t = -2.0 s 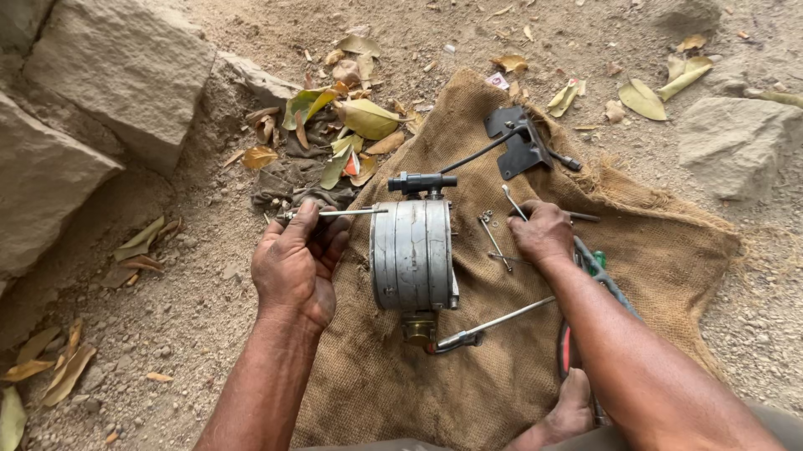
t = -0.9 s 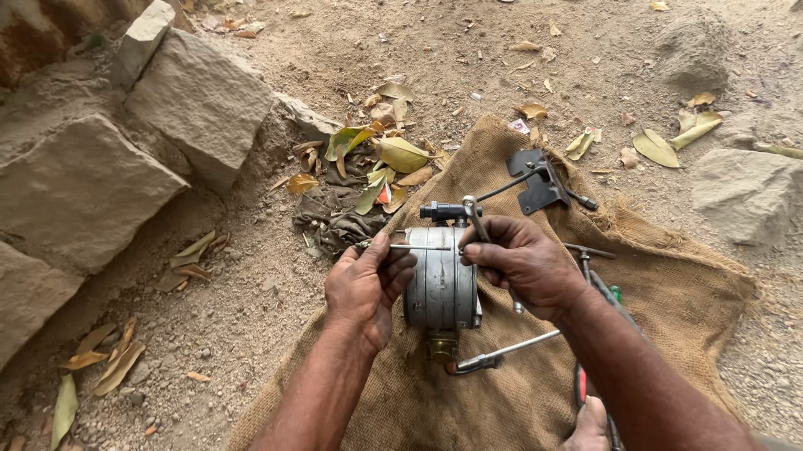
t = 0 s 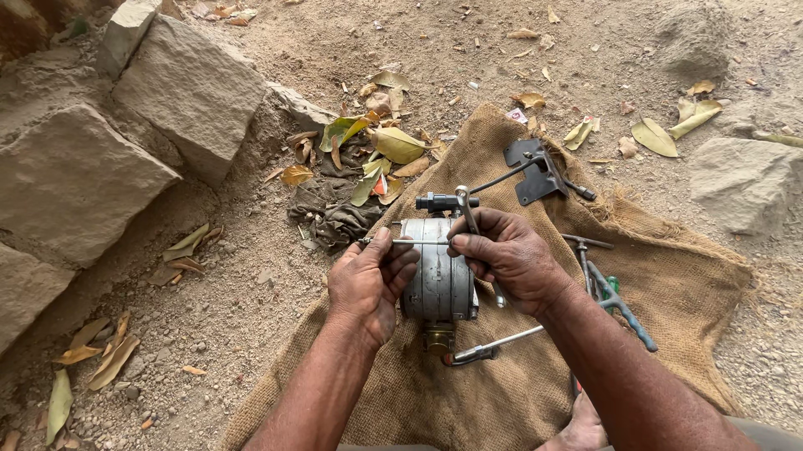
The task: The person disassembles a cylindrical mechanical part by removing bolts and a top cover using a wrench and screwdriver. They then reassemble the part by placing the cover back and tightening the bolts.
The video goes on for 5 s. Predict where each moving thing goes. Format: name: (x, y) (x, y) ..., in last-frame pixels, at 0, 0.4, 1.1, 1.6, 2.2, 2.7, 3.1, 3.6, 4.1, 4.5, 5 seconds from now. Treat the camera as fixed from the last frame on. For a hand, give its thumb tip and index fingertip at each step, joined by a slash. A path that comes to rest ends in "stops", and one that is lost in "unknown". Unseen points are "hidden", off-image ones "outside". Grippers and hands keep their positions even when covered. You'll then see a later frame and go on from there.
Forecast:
silver ring spanner: (481, 246) (476, 230) (493, 239) (488, 239) (490, 236) (481, 212) (474, 214) (472, 217) (468, 211) (584, 190) (510, 173)
long steel bolt: (406, 242) (403, 237) (398, 233) (403, 233) (398, 228) (415, 232) (411, 233) (410, 232) (417, 229) (453, 255) (494, 284)
left hand: (380, 231)/(387, 240) (375, 230)/(383, 239) (372, 228)/(378, 234) (375, 223)/(377, 231) (376, 220)/(383, 220) (390, 226)/(397, 210) (386, 227)/(394, 213) (383, 224)/(393, 213) (392, 225)/(401, 212) (386, 232)/(382, 223) (406, 238)/(390, 218)
right hand: (459, 237)/(455, 232) (453, 233)/(450, 224) (467, 218)/(463, 216) (454, 240)/(453, 226) (456, 234)/(454, 223) (464, 209)/(463, 243) (454, 224)/(457, 245) (454, 229)/(460, 251) (457, 237)/(464, 238) (560, 202)/(566, 199) (521, 134)/(504, 149)

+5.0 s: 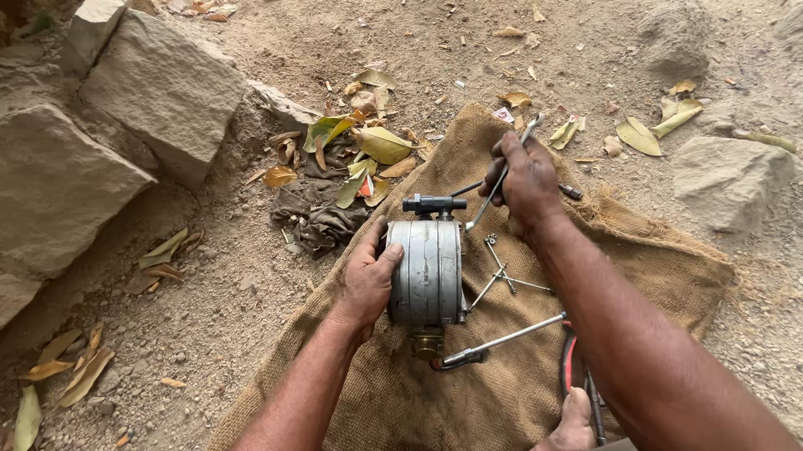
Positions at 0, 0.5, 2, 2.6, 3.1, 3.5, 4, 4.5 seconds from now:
grey cylindrical metal part: (424, 272) (423, 268) (413, 278) (407, 268) (411, 278) (410, 276) stops
silver ring spanner: (502, 174) (470, 162) (462, 281) (438, 125) (453, 213) (506, 176) (486, 168) (479, 168)
left hand: (397, 242)/(380, 220) (396, 241)/(385, 220) (382, 248)/(374, 223) (379, 242)/(373, 220) (390, 246)/(379, 223) (366, 230)/(368, 222) (379, 223)/(385, 225) (377, 223)/(382, 223)
right hand: (513, 134)/(496, 149) (470, 127)/(454, 142) (464, 322)/(466, 291) (455, 148)/(439, 137) (486, 220)/(487, 231) (483, 224)/(485, 214) (468, 197)/(471, 193) (454, 209)/(456, 212)

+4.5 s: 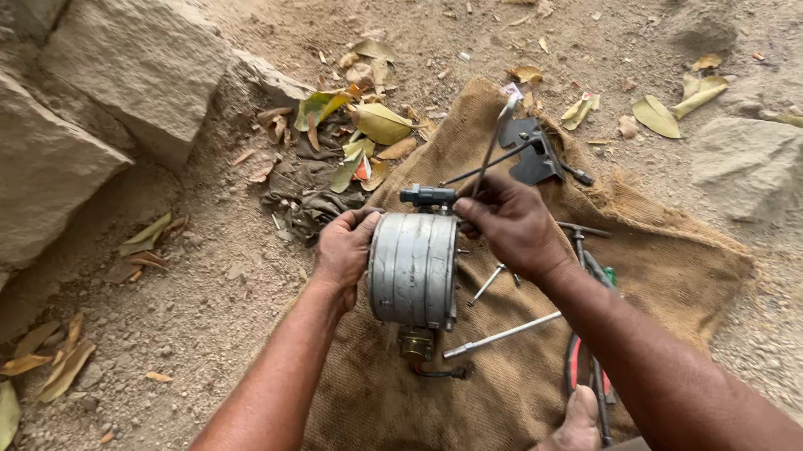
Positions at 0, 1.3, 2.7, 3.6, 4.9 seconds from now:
silver ring spanner: (489, 157) (479, 197) (498, 163) (498, 160) (471, 164)
left hand: (376, 214)/(382, 215) (375, 205)/(378, 234) (376, 210)/(381, 210) (373, 211)/(376, 213) (371, 200)/(372, 230)
right hand: (462, 202)/(464, 205) (460, 221)/(463, 230) (493, 161)/(480, 158) (495, 170)/(485, 164) (469, 165)/(462, 166)

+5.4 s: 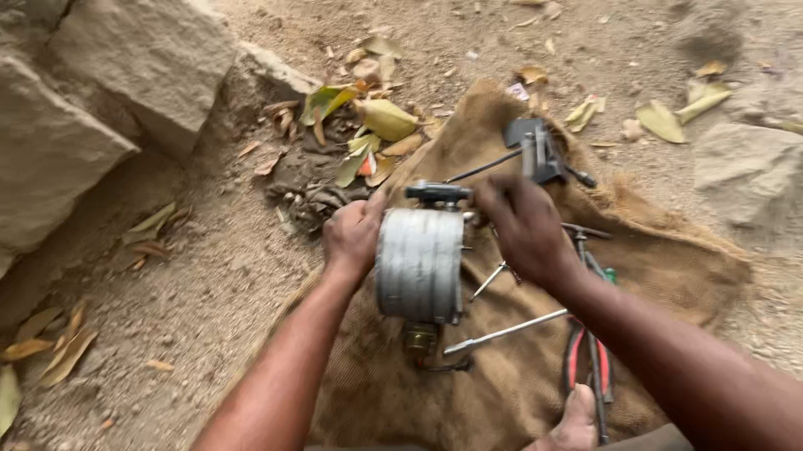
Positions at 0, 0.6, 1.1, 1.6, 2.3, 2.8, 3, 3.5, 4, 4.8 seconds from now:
silver ring spanner: (527, 169) (500, 159) (497, 150) (464, 264) (454, 259) (483, 142) (435, 300) (510, 231) (515, 227) (551, 225)
left hand: (375, 194)/(370, 229) (379, 197)/(382, 217) (380, 199)/(386, 209) (372, 194)/(377, 224) (373, 188)/(382, 219) (375, 191)/(372, 230) (373, 188)/(371, 230) (380, 200)/(385, 218) (334, 192)/(345, 221) (339, 212)/(354, 220)
right hand: (479, 192)/(474, 198) (502, 163)/(491, 158) (496, 156)/(484, 150) (458, 238)/(461, 229) (471, 214)/(461, 222) (475, 161)/(465, 167) (453, 255)/(460, 237) (496, 214)/(503, 213) (492, 208)/(493, 208) (533, 202)/(531, 203)

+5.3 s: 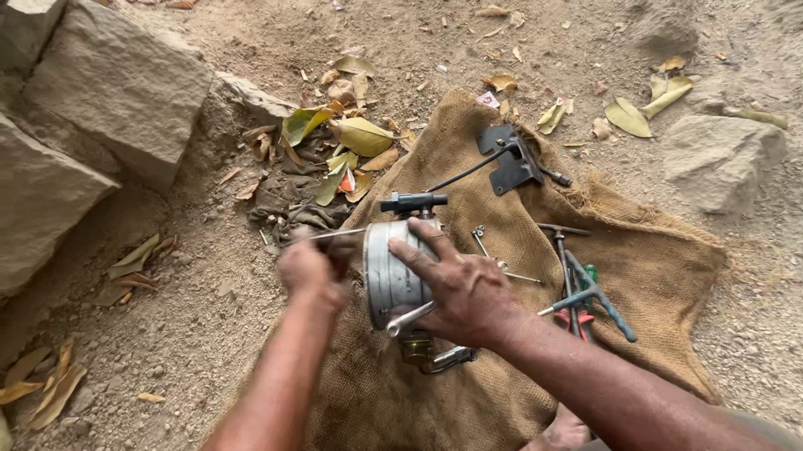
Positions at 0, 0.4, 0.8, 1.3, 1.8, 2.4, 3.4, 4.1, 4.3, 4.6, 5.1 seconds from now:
grey cylindrical metal part: (401, 273) (409, 268) (412, 276) (416, 288) (423, 299) (416, 302) (396, 284) (399, 291) stops
silver ring spanner: (414, 314) (436, 251) (492, 218) (504, 181) (515, 183) (504, 239) stops
long steel bolt: (331, 234) (387, 224) (447, 246) (511, 270) stops
blue T-handle socket wrench: (540, 313) (540, 313) (540, 313) (540, 313) (540, 313) (540, 313) (526, 313) (561, 78) (499, 85) (419, 94) (423, 88)
left hand: (280, 238)/(298, 240) (351, 193)/(358, 213) (418, 199)/(383, 183) (416, 237)/(402, 221) (418, 255)/(395, 234) (407, 265)/(394, 230) (391, 249)/(351, 199) (435, 282)/(363, 201) stops
right hand: (397, 325)/(395, 238) (420, 262)/(423, 224) (495, 230)/(499, 229) (503, 183)/(499, 209) (507, 191)/(505, 213) (443, 249)/(438, 232) (563, 281)/(593, 263) outside unknown

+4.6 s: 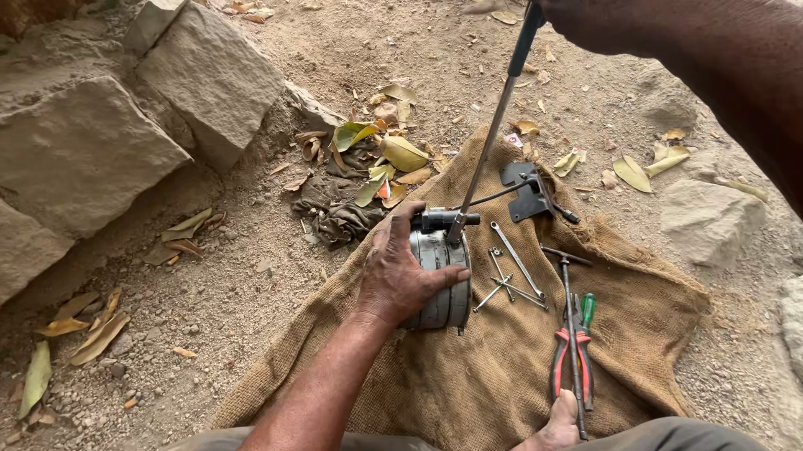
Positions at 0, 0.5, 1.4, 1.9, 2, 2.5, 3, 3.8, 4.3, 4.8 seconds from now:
grey cylindrical metal part: (437, 278) (440, 278) (443, 285) (449, 282) (448, 283) (460, 283) (445, 282) (466, 281) (457, 278) (455, 271)
blue T-handle socket wrench: (496, 121) (502, 117) (489, 131) (497, 124) (496, 124) (485, 127) (538, 121) (529, 125) (546, 131) (565, 139)
left hand: (471, 274)/(421, 203) (473, 277)/(424, 202) (473, 279)/(427, 208) (474, 278)/(428, 210) (474, 277)/(427, 209) (480, 274)/(443, 201) (476, 271)/(449, 191) (486, 266)/(464, 213) (475, 266)/(462, 209) (475, 273)/(470, 213)
right hand: outside/(560, 8) outside/(550, 9) (487, 23)/(494, 35) (497, 23)/(499, 37) (501, 24)/(503, 38) (467, 23)/(471, 24) (555, 23)/(562, 42) (508, 24)/(510, 39) unknown

